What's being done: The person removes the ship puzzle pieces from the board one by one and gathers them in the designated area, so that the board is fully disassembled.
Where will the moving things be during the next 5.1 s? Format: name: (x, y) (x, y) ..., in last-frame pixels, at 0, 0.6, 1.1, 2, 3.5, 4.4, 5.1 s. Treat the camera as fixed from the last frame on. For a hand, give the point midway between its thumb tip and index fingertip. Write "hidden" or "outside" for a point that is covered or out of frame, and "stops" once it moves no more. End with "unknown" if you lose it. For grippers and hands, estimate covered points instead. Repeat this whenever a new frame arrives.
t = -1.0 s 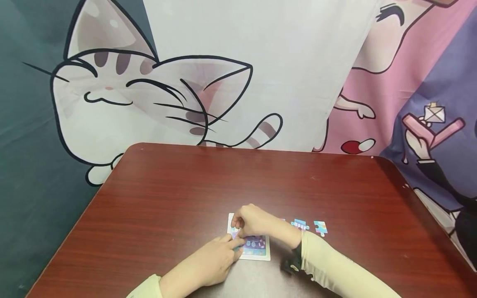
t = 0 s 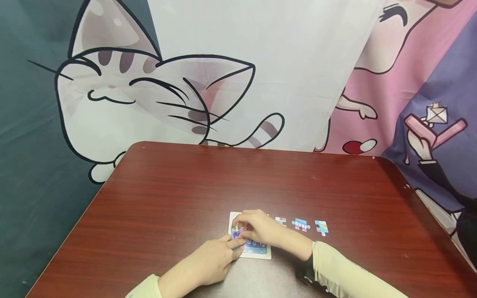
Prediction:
purple and teal edge puzzle piece: (236, 232) (240, 230) (252, 231) (279, 232) (283, 241) stops
right hand: (235, 234) (238, 231) (252, 230) (278, 233) (284, 243) (285, 243) (284, 235)

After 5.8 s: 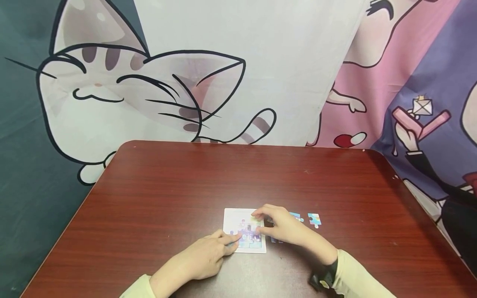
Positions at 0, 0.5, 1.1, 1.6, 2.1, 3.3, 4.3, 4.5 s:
pink and purple center puzzle piece: (244, 229) (244, 229) (244, 227) (244, 228) (243, 227) (244, 228) (254, 228) (261, 232)
left hand: (231, 252) (231, 252) (232, 253) (232, 253) (247, 253) stops
right hand: (253, 225) (245, 226) (243, 229) (243, 229) (244, 229) (242, 227) (254, 230) (263, 233)

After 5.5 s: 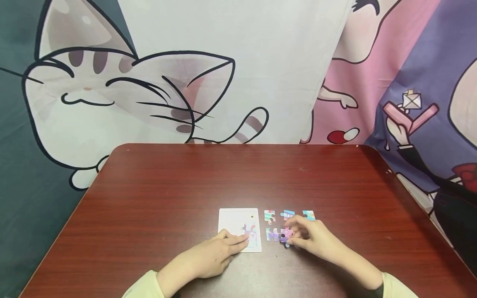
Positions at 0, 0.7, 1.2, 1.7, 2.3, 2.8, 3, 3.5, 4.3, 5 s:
right hand: (286, 237) (293, 237) (292, 233) (292, 234) (292, 234) (293, 232) (295, 230) (286, 229) (264, 218) (250, 223)

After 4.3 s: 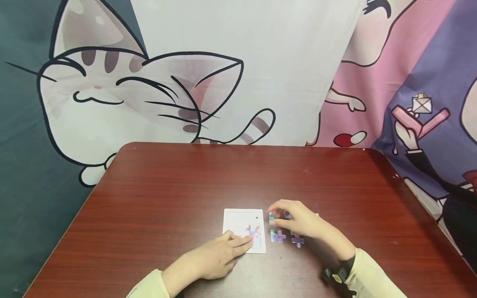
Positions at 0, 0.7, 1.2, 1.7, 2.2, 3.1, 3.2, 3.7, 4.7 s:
pink and purple edge puzzle piece: (255, 232) (255, 232) (255, 232) (253, 230) (253, 229) (253, 230) (253, 229) (252, 230) (270, 229)
left hand: (244, 254) (244, 255) (244, 255) (244, 255) (244, 255) (240, 266) stops
right hand: (269, 220) (255, 223) (253, 226) (251, 231) (252, 232) (252, 232) (252, 232) (252, 231) (270, 230)

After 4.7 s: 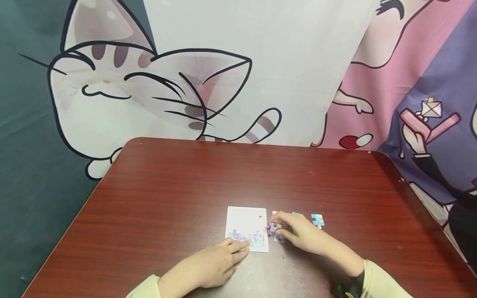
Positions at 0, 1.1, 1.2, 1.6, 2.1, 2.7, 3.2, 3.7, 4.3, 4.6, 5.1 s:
pink and purple edge puzzle piece: (274, 228) (310, 234) (312, 235) (318, 237) stops
right hand: (273, 229) (306, 231) (308, 232) (316, 235) (322, 238) (323, 239) (324, 239) (324, 239) (314, 231) (305, 227) (279, 224)

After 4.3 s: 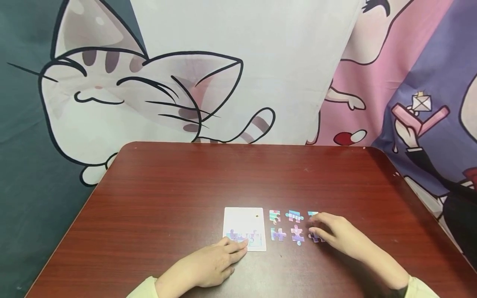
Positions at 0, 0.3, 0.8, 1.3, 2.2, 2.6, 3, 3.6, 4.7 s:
right hand: (311, 229) (301, 225) (275, 223) (258, 225) (235, 235) (232, 237) (232, 236) (233, 237) (234, 224)

